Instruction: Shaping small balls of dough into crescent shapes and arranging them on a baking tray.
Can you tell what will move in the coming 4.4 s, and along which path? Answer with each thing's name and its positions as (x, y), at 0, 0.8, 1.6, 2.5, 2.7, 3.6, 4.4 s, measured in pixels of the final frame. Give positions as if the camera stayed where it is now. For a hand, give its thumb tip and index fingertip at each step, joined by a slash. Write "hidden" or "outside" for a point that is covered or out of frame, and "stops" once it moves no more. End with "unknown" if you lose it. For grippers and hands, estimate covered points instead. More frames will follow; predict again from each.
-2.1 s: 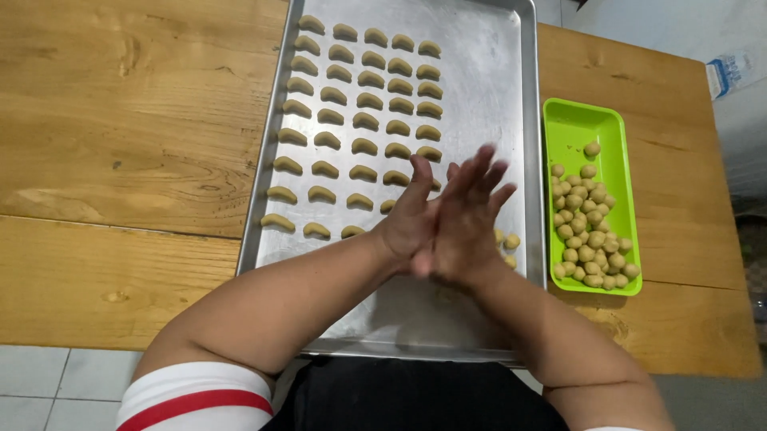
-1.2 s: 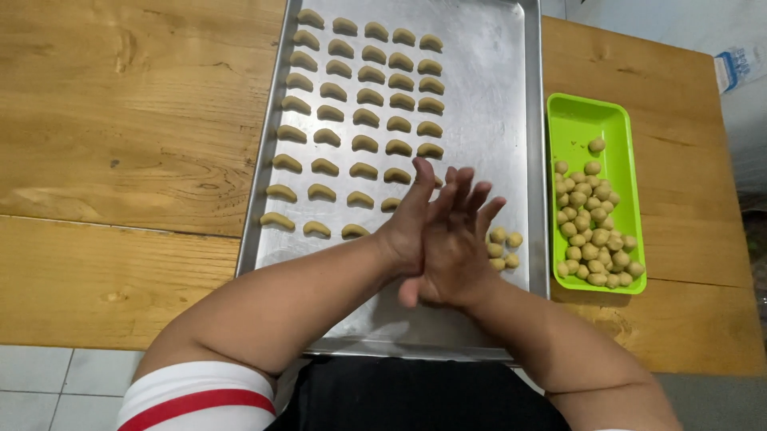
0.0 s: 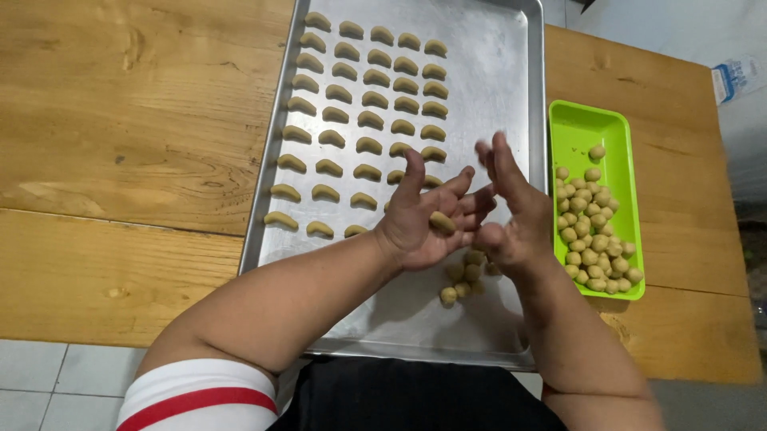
small dough piece: (442, 223) hidden (463, 53) (459, 56) (461, 55) stops
small dough piece: hidden hidden (483, 240) (483, 240) (483, 240) (479, 204) hidden
left hand: (394, 145)/(483, 165) (475, 194)/(461, 156) (464, 211)/(469, 187) (453, 207)/(463, 174) (453, 208)/(463, 174) (471, 165)/(500, 183) (471, 104)/(560, 96)
right hand: (489, 249)/(501, 138) (453, 223)/(456, 240) (465, 59)/(467, 45) (463, 63)/(465, 49) (464, 63)/(473, 39) (472, 211)/(475, 194) (480, 191)/(537, 111)

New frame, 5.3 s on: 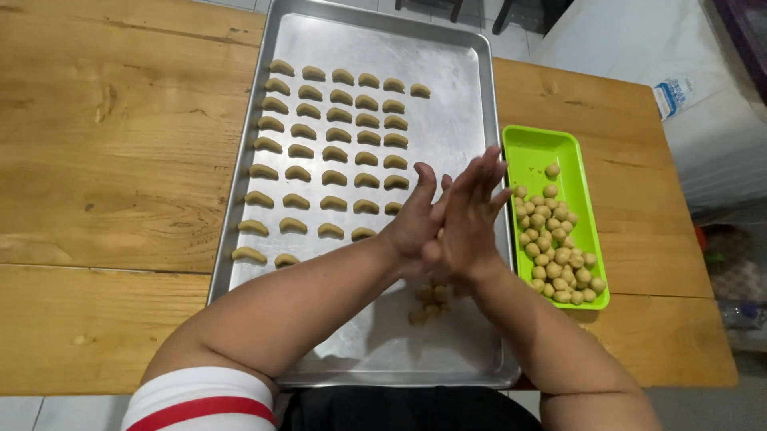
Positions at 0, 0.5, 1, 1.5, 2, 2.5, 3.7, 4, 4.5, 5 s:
small dough piece: hidden hidden hidden hidden hidden hidden hidden (401, 244) (409, 246) (431, 142)
left hand: (421, 146)/(496, 143) (393, 187)/(455, 192) (387, 185)/(447, 198) (384, 181)/(449, 191) (390, 192)/(455, 207) (338, 244)/(420, 164) (382, 188)/(445, 182) (366, 173)/(444, 195) (391, 181)/(414, 177) (432, 195)/(415, 179)
right hand: (418, 214)/(477, 161) (378, 313)/(432, 188) (406, 261)/(469, 165) (374, 336)/(421, 218) (400, 250)/(473, 164) (379, 330)/(417, 212) (382, 311)/(424, 197) (481, 255)/(450, 159) (414, 256)/(410, 237) (427, 216)/(426, 210)

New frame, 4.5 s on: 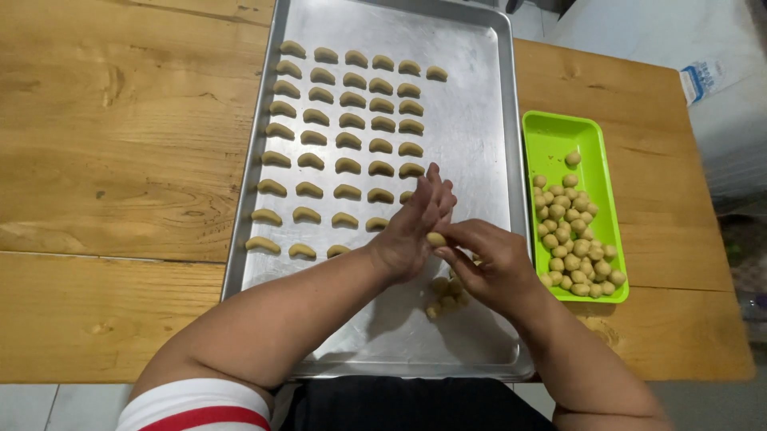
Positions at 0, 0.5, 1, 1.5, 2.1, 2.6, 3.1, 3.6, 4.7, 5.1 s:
small dough piece: (436, 239) (453, 131) (462, 71) (458, 68) (461, 70) stops
small dough piece: (481, 250) (481, 250) (481, 250) (481, 250) (481, 250) (480, 246) (415, 243) hidden hidden hidden
left hand: (415, 170)/(434, 164) (455, 184)/(434, 167) (456, 154)/(454, 132) (469, 175)/(458, 152) (465, 179)/(455, 157) (461, 193)/(466, 187) (401, 173)/(459, 195) (361, 253)/(438, 163) (397, 195)/(440, 186) (354, 312)/(437, 176)
right hand: (435, 248)/(431, 228) (447, 206)/(445, 200) (465, 78)/(467, 64) (462, 76)/(462, 61) (465, 82)/(469, 61) (471, 262)/(481, 250) (413, 237)/(432, 170) (385, 327)/(428, 203) (390, 271)/(456, 178) (372, 343)/(423, 216)

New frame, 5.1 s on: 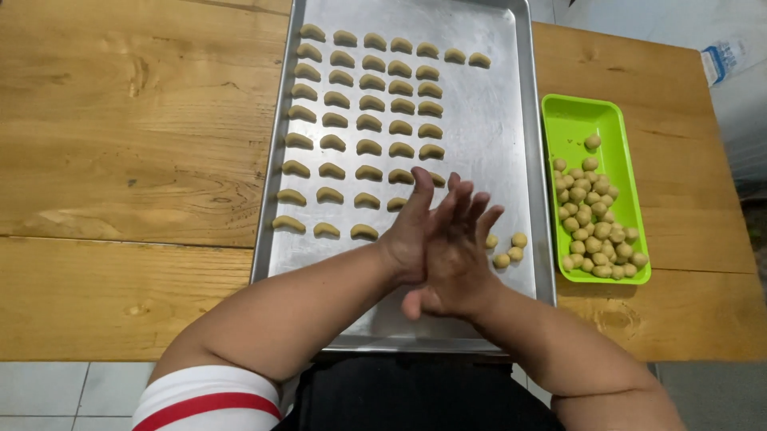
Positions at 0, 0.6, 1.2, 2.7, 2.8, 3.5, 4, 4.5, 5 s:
small dough piece: hidden hidden hidden (427, 229) (433, 212) (458, 139) (452, 129) stops
left hand: (390, 290)/(467, 158) (430, 169)/(494, 159) (413, 167)/(478, 161) (459, 171)/(451, 142) (468, 188)/(462, 154) (442, 174)/(439, 167) (450, 189)/(447, 179) (457, 191)/(454, 182) (403, 154)/(467, 164)
right hand: (402, 323)/(452, 198) (393, 329)/(443, 202) (439, 231)/(503, 135) (435, 234)/(431, 220) (438, 229)/(434, 228) (465, 141)/(465, 133) (464, 136)/(465, 123) (480, 244)/(476, 235) (413, 270)/(422, 153)

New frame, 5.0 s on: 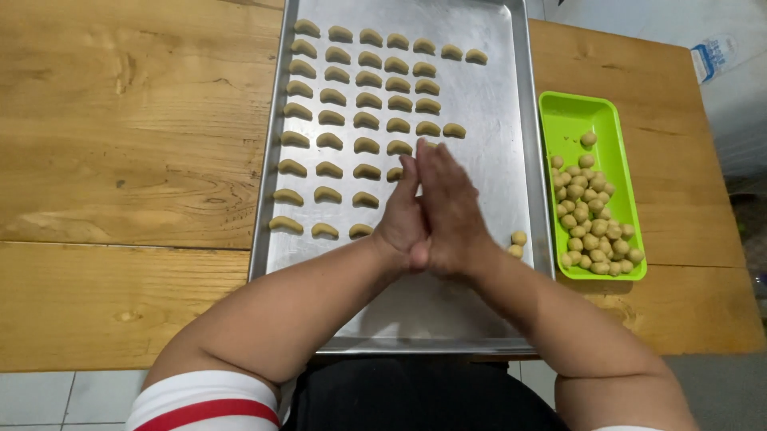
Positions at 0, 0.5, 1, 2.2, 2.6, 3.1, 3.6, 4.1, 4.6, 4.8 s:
small dough piece: hidden hidden hidden hidden hidden hidden (427, 219) (460, 170) (485, 135) (479, 129)
left hand: (403, 152)/(468, 162) (413, 169)/(468, 170) (398, 156)/(457, 145) (410, 157)/(480, 168) (403, 171)/(457, 162) (401, 169)/(469, 160) (381, 147)/(444, 165) (454, 184)/(444, 154) (461, 184)/(454, 174) (465, 191)/(457, 179)
right hand: (415, 271)/(423, 151) (440, 228)/(490, 127) (412, 212)/(466, 155) (393, 303)/(444, 179) (421, 217)/(489, 130) (403, 290)/(448, 174) (425, 244)/(439, 201) (435, 228)/(433, 225) (489, 139)/(491, 128) (485, 132)/(487, 121)

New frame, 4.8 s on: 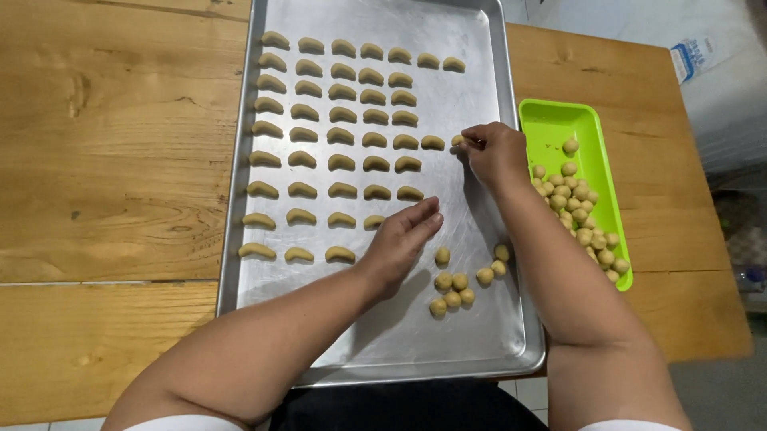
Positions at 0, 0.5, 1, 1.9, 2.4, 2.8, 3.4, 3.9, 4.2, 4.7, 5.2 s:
small dough piece: (442, 256) (442, 256) (423, 247) hidden hidden hidden (413, 262) hidden hidden hidden hidden
left hand: (441, 214)/(435, 198) (447, 219)/(435, 201) (419, 198)/(413, 189) (374, 184)/(437, 195) (377, 179)/(445, 189) (346, 242)/(435, 184) (357, 239)/(444, 194) (377, 200)/(444, 200) (380, 193)/(457, 190) (361, 231)/(442, 194) (387, 201)/(450, 199)
right hand: (465, 144)/(466, 133) (462, 152)/(469, 125) (422, 255)/(419, 242) (414, 251)/(463, 156) (376, 337)/(417, 211) (393, 269)/(457, 168) (383, 276)/(449, 175) (360, 343)/(413, 207) (361, 338)/(415, 197) (398, 269)/(464, 163) (370, 353)/(415, 217)

